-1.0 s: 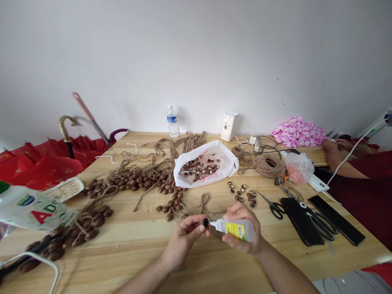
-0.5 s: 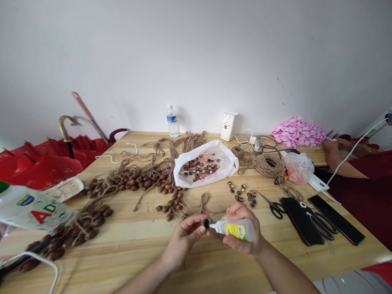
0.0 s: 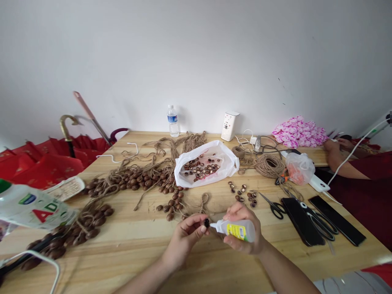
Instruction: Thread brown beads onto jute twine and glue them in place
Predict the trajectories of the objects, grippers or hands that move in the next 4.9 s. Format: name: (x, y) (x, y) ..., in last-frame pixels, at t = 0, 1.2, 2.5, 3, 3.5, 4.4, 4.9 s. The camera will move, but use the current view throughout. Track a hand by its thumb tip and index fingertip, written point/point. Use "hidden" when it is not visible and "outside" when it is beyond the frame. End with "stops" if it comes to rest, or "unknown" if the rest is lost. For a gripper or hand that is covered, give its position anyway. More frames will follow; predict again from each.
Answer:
small glue bottle with yellow label: (235, 229) (236, 229) (255, 191) (262, 178) (226, 191) stops
brown half-shell bead: (206, 223) (206, 221) (207, 228) (198, 216) (167, 191) (193, 210) (188, 202)
left hand: (205, 227)/(208, 218) (205, 226)/(207, 218) (205, 233)/(209, 223) (193, 220)/(197, 210) (166, 195)/(169, 189) (190, 211)/(193, 205) (184, 204)/(187, 199)
right hand: (226, 241)/(231, 222) (227, 239)/(232, 221) (263, 194)/(259, 185) (266, 179)/(262, 176) (221, 196)/(226, 186) (247, 195)/(244, 197) (227, 215)/(225, 217)

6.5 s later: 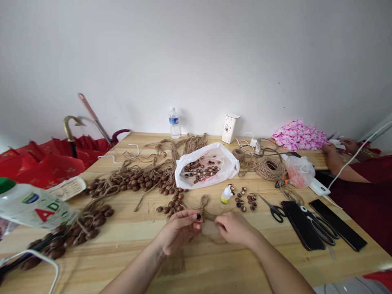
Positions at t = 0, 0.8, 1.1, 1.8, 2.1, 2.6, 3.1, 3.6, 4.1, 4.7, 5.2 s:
brown half-shell bead: (198, 216) (195, 209) (198, 214) (203, 224) (205, 226) (206, 228) (206, 229) stops
left hand: (197, 217)/(199, 214) (192, 210)/(196, 206) (196, 214)/(201, 210) (205, 223)/(204, 221) (207, 225)/(207, 225) (208, 227)/(210, 227) (209, 227)/(211, 228) stops
right hand: (222, 226)/(217, 227) (202, 248)/(201, 251) (209, 218)/(207, 217) (210, 223)/(207, 227) (210, 224)/(207, 228) (211, 226)/(208, 229) (211, 228)/(209, 230) (212, 228)/(210, 230) (212, 228)/(209, 225) stops

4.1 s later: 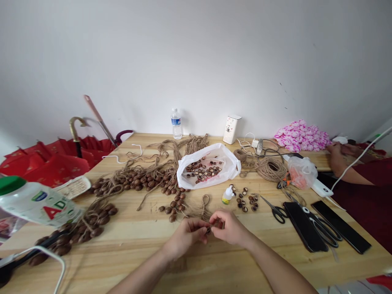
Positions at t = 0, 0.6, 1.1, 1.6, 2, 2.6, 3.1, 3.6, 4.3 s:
right hand: (214, 228)/(210, 225) (214, 229)/(210, 225) (214, 229)/(210, 225) (214, 229)/(210, 225) (216, 227)/(211, 226) (215, 227)/(213, 227) (270, 183)/(267, 186) (261, 196)/(255, 197) (252, 200)/(243, 188)

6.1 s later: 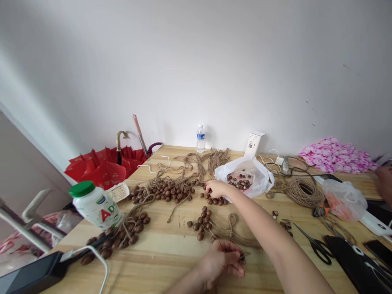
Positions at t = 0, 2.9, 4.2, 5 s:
brown half-shell bead: (242, 258) hidden (237, 245) (234, 239)
bunch of brown beads on twine: (213, 196) (205, 194) stops
right hand: (211, 194)/(205, 192) (224, 235)/(212, 222) (276, 232)/(268, 228) (246, 248)/(242, 245)

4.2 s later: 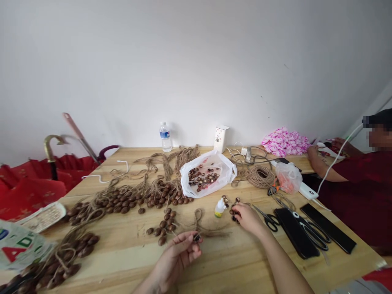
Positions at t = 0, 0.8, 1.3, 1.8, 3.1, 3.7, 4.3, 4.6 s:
brown half-shell bead: (233, 212) hidden hidden (204, 233) (202, 239) stops
left hand: (195, 237)/(197, 233) (192, 235)/(195, 230) (191, 234)/(194, 229) (192, 234)/(194, 228) (198, 243)/(200, 234) stops
right hand: (237, 215)/(231, 212) (205, 238)/(201, 236) (206, 239)/(198, 233) (207, 237)/(203, 230) (203, 241)/(201, 237) (200, 245)/(202, 245) (201, 244)/(202, 242) (200, 252)/(198, 237)

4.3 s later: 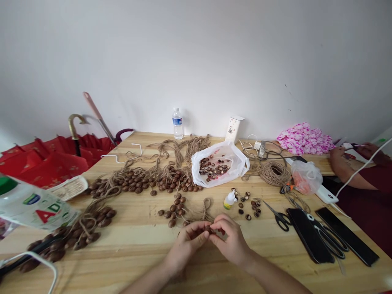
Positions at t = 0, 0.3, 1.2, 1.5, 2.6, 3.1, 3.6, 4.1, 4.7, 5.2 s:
left hand: (209, 232)/(212, 226) (211, 233)/(210, 230) (215, 241)/(219, 239) (215, 241)/(216, 242) (215, 241)/(215, 243) (214, 241)/(216, 241) (214, 240)/(215, 243) (214, 240)/(215, 243) (202, 224)/(208, 221) (201, 224)/(206, 221)
right hand: (211, 233)/(212, 232) (209, 241)/(208, 226) (203, 258)/(199, 227) (203, 257)/(199, 228) (202, 256)/(199, 229) (203, 256)/(199, 228) (201, 256)/(199, 229) (200, 256)/(199, 231) (206, 235)/(207, 215) (211, 231)/(208, 214)

